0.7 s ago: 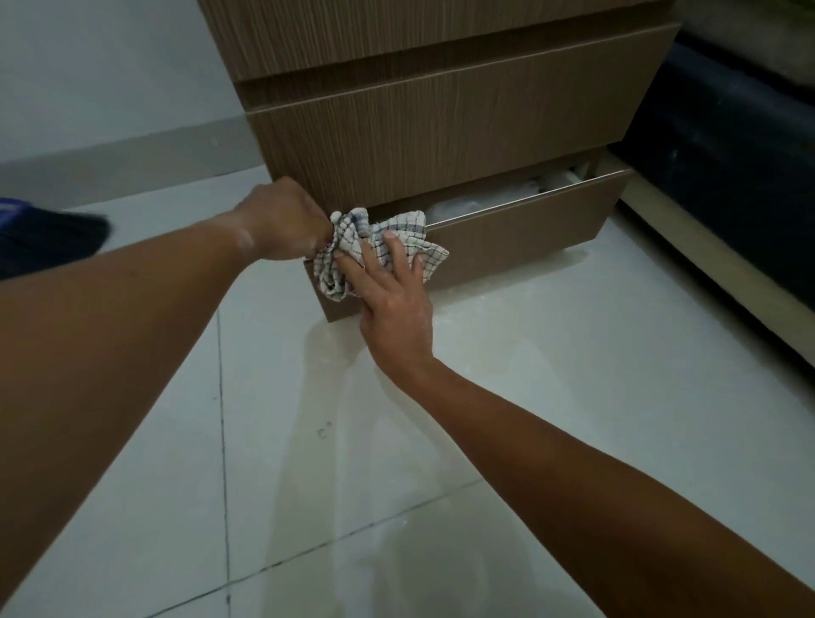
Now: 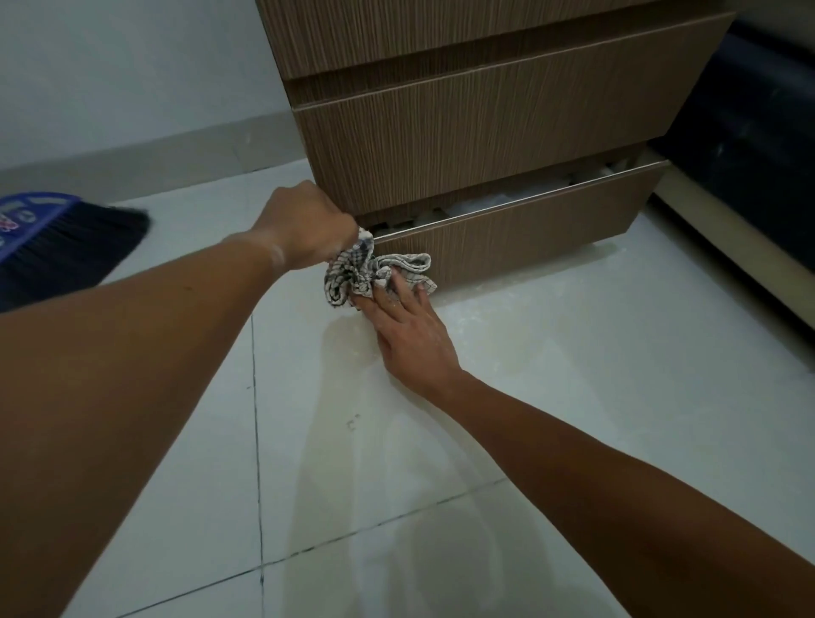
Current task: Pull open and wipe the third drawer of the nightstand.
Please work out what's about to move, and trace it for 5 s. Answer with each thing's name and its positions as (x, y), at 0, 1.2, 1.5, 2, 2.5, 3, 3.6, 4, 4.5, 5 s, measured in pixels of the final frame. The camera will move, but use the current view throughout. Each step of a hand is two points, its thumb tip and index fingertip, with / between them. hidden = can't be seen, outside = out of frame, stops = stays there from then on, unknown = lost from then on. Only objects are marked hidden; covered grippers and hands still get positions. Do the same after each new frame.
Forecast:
white checkered cloth: (376, 271) (548, 248) (661, 191) (569, 182) (536, 216) (532, 209) (525, 286) (509, 251) (505, 249) (593, 165)
brown wood-grain drawer: (509, 237) (495, 239) (496, 235) (489, 239) (489, 239) (484, 223) (495, 233) (486, 229) (482, 227) (479, 233)
left hand: (348, 235)/(343, 248) (435, 212)/(427, 213) (475, 206)/(459, 204) (456, 213)/(457, 216) (442, 234)/(465, 192) (435, 232)/(453, 204) (495, 122)/(522, 30) (425, 234)/(443, 201) (429, 236)/(438, 213) (427, 237)/(436, 220)
right hand: (387, 325)/(363, 287) (540, 226)/(536, 243) (652, 188)/(636, 200) (543, 209)/(545, 180) (525, 247)/(535, 217) (539, 202)/(538, 188) (555, 176)/(581, 156) (516, 248)/(558, 236) (501, 254)/(509, 259) (581, 180)/(588, 154)

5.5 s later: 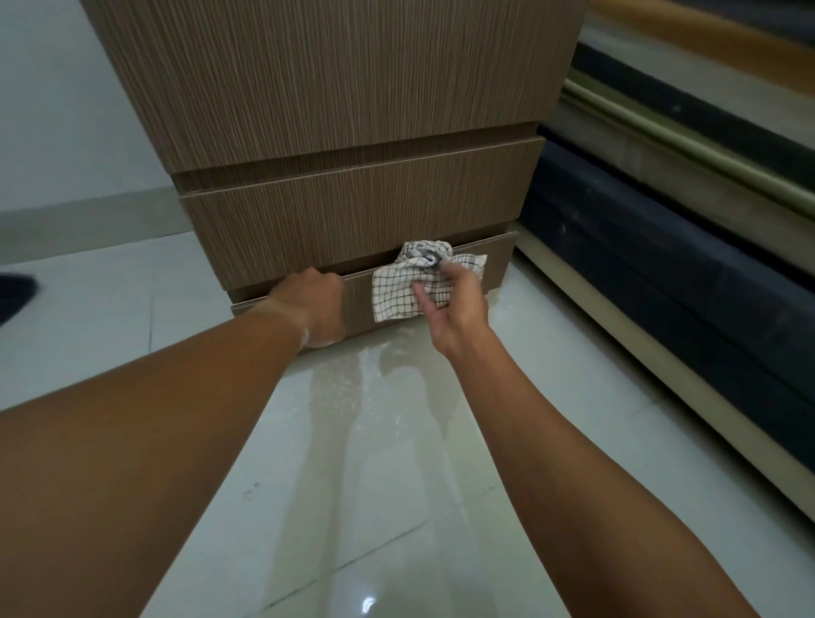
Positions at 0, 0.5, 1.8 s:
white checkered cloth: (420, 278) (461, 226) outside
left hand: (332, 320)/(336, 295) (355, 272)/(359, 242) outside
right hand: (434, 268)/(435, 267) (473, 215)/(477, 206) outside

